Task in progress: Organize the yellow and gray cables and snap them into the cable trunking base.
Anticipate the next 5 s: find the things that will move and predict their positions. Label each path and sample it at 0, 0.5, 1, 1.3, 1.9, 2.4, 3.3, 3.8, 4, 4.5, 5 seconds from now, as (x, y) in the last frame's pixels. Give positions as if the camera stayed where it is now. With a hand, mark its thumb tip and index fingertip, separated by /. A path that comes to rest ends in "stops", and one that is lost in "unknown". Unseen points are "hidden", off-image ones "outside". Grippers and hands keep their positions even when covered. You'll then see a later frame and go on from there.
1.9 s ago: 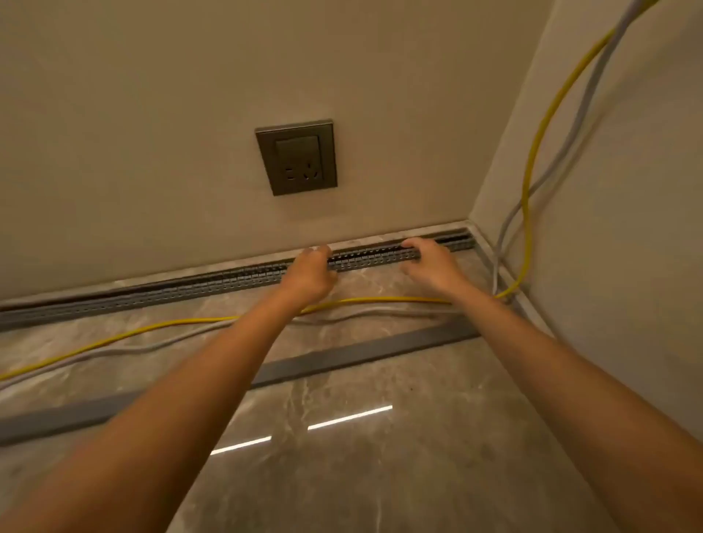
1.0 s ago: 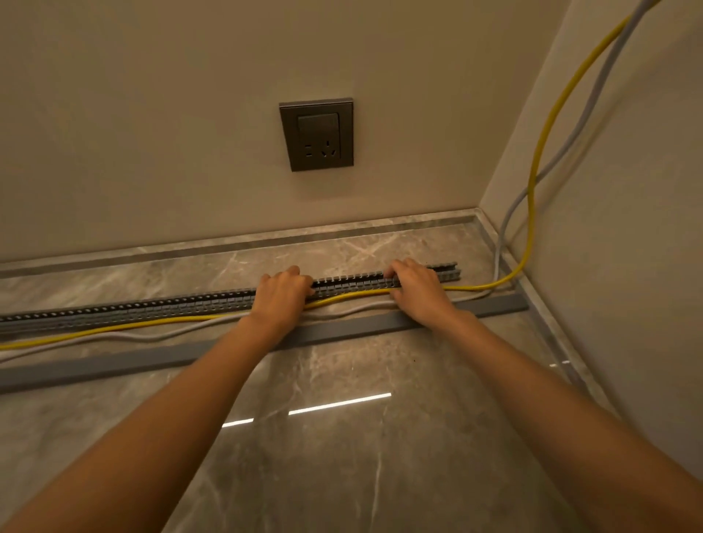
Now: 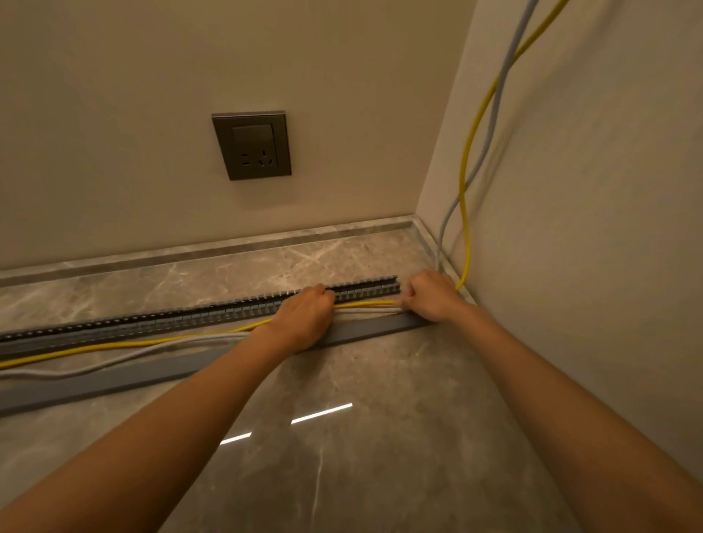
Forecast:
yellow cable: (343, 306) (344, 275) (346, 286) (343, 290) (278, 300) (262, 289) (270, 297) (253, 301) stops
gray cable: (346, 312) (346, 312) (346, 312) (346, 312) (346, 312) (346, 312) (346, 312) (343, 307) (342, 289) (343, 281) (343, 288)
left hand: (331, 303)/(328, 300) (333, 283)/(330, 268) (327, 292)/(328, 285) (325, 280)/(323, 277) (251, 313)/(249, 290) (223, 287)/(238, 277) (266, 292)/(269, 286) (322, 304)/(320, 297) (320, 291)/(314, 286) (304, 295)/(310, 282) (304, 335)/(313, 316)
right hand: (394, 298)/(405, 308) (395, 264)/(402, 267) (398, 278)/(396, 278) (403, 283)/(405, 283) (301, 295)/(291, 287) (294, 295)/(293, 296) (324, 290)/(316, 283) (393, 304)/(394, 304) (394, 283)/(397, 284) (393, 279)/(393, 273) (402, 278)/(394, 279)

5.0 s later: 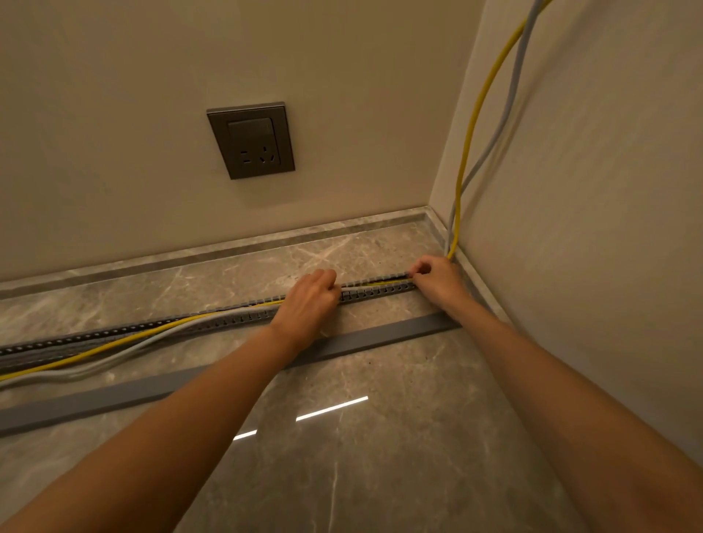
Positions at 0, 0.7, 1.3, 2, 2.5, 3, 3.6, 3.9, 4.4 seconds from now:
yellow cable: (269, 303) (269, 303) (269, 303) (80, 348) (94, 345) (81, 349) (68, 351) (68, 345) (61, 343)
gray cable: (354, 289) (339, 292) (250, 308) (233, 308) (239, 316) (232, 313) (158, 327) (152, 318) (150, 320)
left hand: (314, 338)/(323, 319) (311, 280)/(321, 273) (230, 321)/(220, 302) (208, 309)/(216, 302) (195, 347)/(199, 336) (195, 319)/(217, 307) (126, 344)/(117, 328) (111, 325)/(124, 318) (120, 323)/(130, 316)
right hand: (416, 275)/(407, 276) (396, 274)/(382, 260) (264, 296)/(256, 293) (249, 304)/(253, 307) (251, 312)/(255, 315) (249, 313)/(253, 310) (177, 322)/(177, 318) (176, 320)/(178, 315) (179, 318)/(174, 322)

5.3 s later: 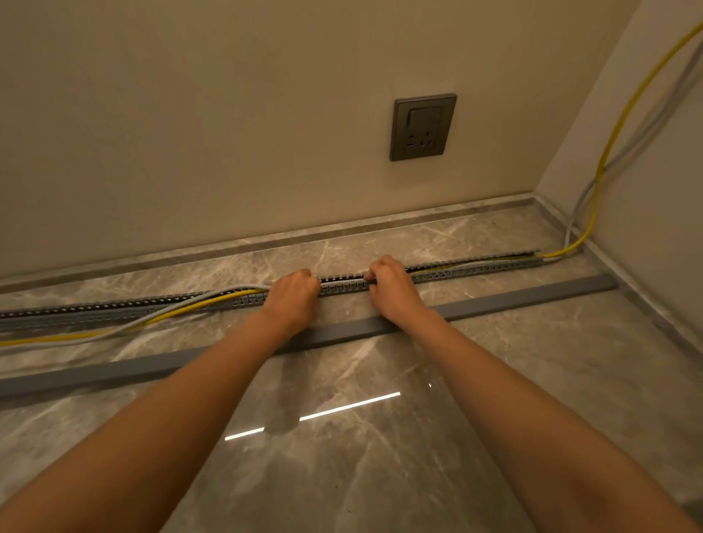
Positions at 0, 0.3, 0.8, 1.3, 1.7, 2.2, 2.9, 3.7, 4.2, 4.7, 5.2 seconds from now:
yellow cable: (244, 292) (244, 294) (242, 295) (217, 296) (212, 296) (132, 320) (134, 314) (131, 312) (131, 308) (146, 316) (25, 327)
gray cable: (343, 282) (338, 284) (263, 288) (223, 289) (224, 287) (234, 293) (233, 300) (143, 305) (146, 302) (158, 312) (160, 315)
left hand: (311, 290)/(311, 283) (302, 290)/(308, 287) (224, 300)/(221, 286) (201, 301)/(196, 296) (200, 289)/(206, 284) (191, 337)/(191, 322) (206, 296)/(207, 295) (114, 317)/(115, 306) (114, 302)/(117, 301) (123, 314)/(134, 305) (125, 314)/(139, 308)
right hand: (376, 283)/(368, 278) (369, 288)/(368, 275) (288, 289)/(285, 280) (238, 290)/(241, 291) (239, 285)/(241, 291) (263, 300)/(258, 300) (253, 299)/(260, 303) (169, 302)/(175, 293) (177, 301)/(177, 301) (175, 311)/(181, 312) (175, 319)/(187, 313)

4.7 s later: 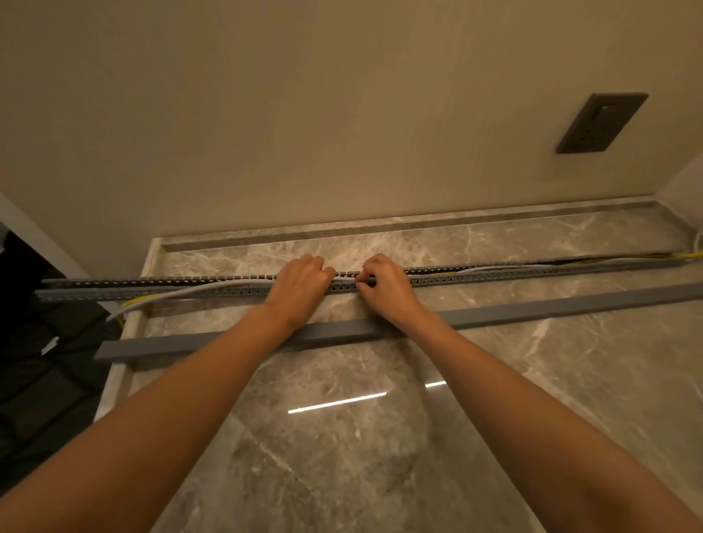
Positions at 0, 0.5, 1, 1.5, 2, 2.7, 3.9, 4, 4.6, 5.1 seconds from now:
yellow cable: (346, 282) (228, 284) (204, 287) (262, 281) (284, 277) (228, 286) (200, 303) (199, 300) (195, 271) (202, 275)
gray cable: (345, 280) (337, 283) (311, 278) (239, 278) (257, 280) (209, 282) (148, 311) (144, 310) (146, 280) (157, 283)
left hand: (318, 279)/(321, 271) (318, 280)/(320, 275) (269, 269)/(276, 261) (178, 291)/(182, 279) (187, 275)/(185, 279) (81, 246)/(85, 239) (94, 329)/(71, 339) (85, 326)/(58, 339) (68, 286)/(42, 289) (72, 288)/(87, 276)
right hand: (360, 281)/(360, 282) (363, 288)/(363, 283) (344, 280)/(342, 268) (238, 280)/(236, 279) (250, 276)/(251, 278) (204, 280)/(214, 273) (120, 278)/(126, 278) (123, 276)/(125, 277) (128, 278)/(132, 276) (126, 282)/(126, 283)

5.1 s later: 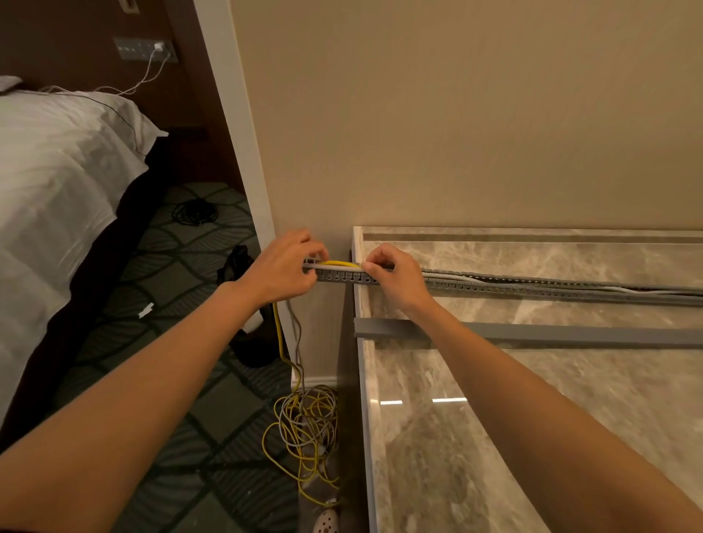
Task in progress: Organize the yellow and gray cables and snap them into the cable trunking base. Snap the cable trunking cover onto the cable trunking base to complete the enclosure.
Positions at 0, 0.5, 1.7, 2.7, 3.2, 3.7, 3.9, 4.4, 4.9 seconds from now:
yellow cable: (343, 264) (351, 269) outside stops
gray cable: (338, 268) (350, 266) (603, 290) stops
gray flat trunking cover: (648, 336) (648, 336) (648, 336) (648, 336) (657, 341) (641, 313) (654, 313) outside outside
left hand: (318, 266)/(325, 256) (333, 261)/(332, 263) (422, 287)/(422, 275) (689, 347)/(657, 329) outside outside outside outside outside
right hand: (361, 265)/(364, 267) (371, 269)/(372, 266) (461, 288)/(455, 275) outside outside outside outside outside outside

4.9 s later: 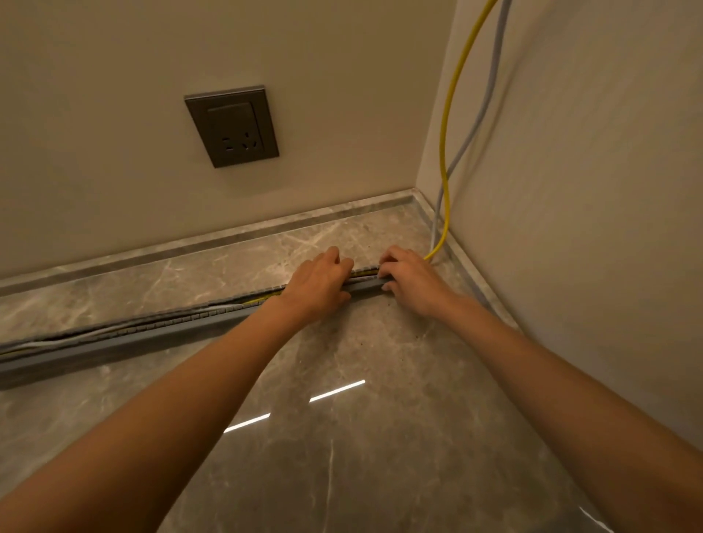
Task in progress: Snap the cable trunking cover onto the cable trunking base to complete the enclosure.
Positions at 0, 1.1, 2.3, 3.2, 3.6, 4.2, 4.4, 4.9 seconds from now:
gray slotted trunking base: (110, 330) (120, 323) (129, 328) (129, 329) (128, 322) stops
gray flat trunking cover: (110, 347) (129, 341) (138, 348) (138, 348) (136, 338) (141, 339) stops
left hand: (351, 288)/(346, 269) (366, 284)/(358, 273) (374, 290)/(365, 275) (377, 298)/(370, 278) (372, 291)/(370, 275) (372, 298)/(370, 272) (371, 283)/(366, 267) (370, 288)/(366, 274)
right hand: (384, 283)/(379, 274) (388, 285)/(391, 275) (398, 296)/(394, 273) (391, 298)/(393, 276) (391, 291)/(391, 272) (392, 288)/(391, 268) (392, 276)/(391, 264) (393, 276)/(393, 264)

